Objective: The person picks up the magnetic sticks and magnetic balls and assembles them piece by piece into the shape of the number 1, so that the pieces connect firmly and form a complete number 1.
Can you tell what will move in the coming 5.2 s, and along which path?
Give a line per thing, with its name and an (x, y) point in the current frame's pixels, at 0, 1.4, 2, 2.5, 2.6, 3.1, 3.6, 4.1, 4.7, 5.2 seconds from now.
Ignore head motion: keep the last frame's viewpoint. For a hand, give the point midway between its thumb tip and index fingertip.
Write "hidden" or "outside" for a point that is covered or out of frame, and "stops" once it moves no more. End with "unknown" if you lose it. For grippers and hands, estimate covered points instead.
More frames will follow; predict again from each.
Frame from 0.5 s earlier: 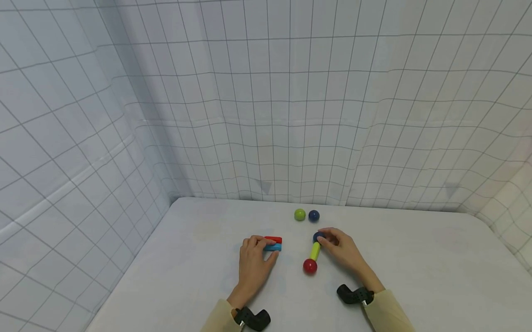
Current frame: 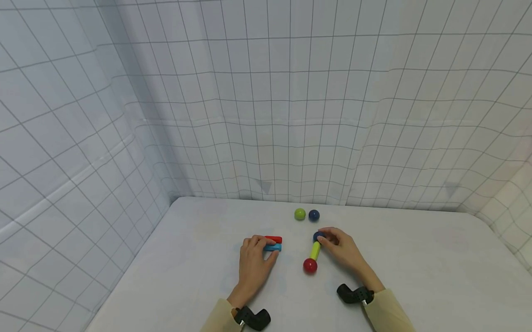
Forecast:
left hand: (269, 247) (268, 248) (269, 247) (291, 258) (295, 260) (301, 264) stops
right hand: (310, 236) (309, 236) (310, 236) (309, 236) (309, 236) (309, 235) (308, 235) (311, 233) (314, 249) (310, 258)

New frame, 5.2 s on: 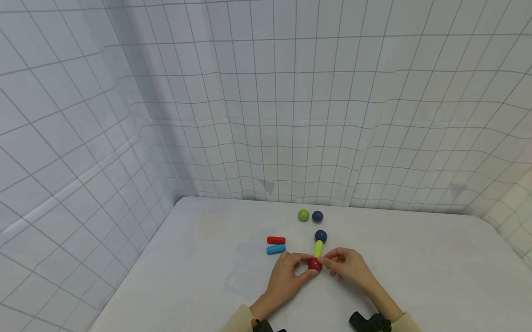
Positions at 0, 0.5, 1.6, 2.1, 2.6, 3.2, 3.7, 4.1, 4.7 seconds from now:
left hand: (306, 263) (307, 263) (308, 262) (306, 262) (287, 251) (273, 248) stops

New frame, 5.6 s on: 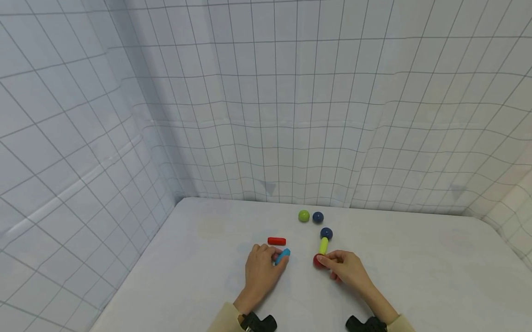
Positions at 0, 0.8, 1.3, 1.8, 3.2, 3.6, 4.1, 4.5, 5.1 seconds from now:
light blue magnetic stick: (283, 256) (287, 260) (292, 263) (299, 269) (308, 272) (310, 273) (312, 272) (314, 272) (316, 277)
left hand: (276, 255) (281, 258) (286, 261) (292, 268) (301, 272) (302, 271) (303, 271) stops

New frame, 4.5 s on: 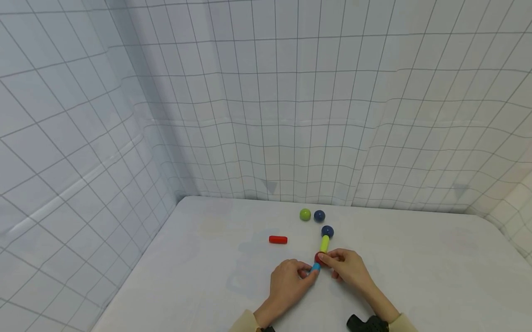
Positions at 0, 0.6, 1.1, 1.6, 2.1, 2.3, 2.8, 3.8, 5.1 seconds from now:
left hand: (306, 269) (309, 269) (309, 270) (310, 270) (310, 270) (310, 269) (307, 265) (296, 217) (300, 216)

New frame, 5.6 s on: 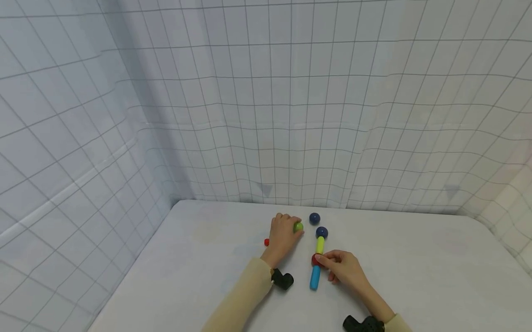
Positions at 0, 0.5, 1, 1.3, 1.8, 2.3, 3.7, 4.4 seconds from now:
green magnetic ball: (298, 227) (297, 235) (298, 247) (297, 253) (295, 261) (295, 265) (297, 276) (301, 285)
left hand: (293, 225) (293, 235) (294, 248) (293, 254) (291, 261) (291, 265) (293, 276) (297, 286)

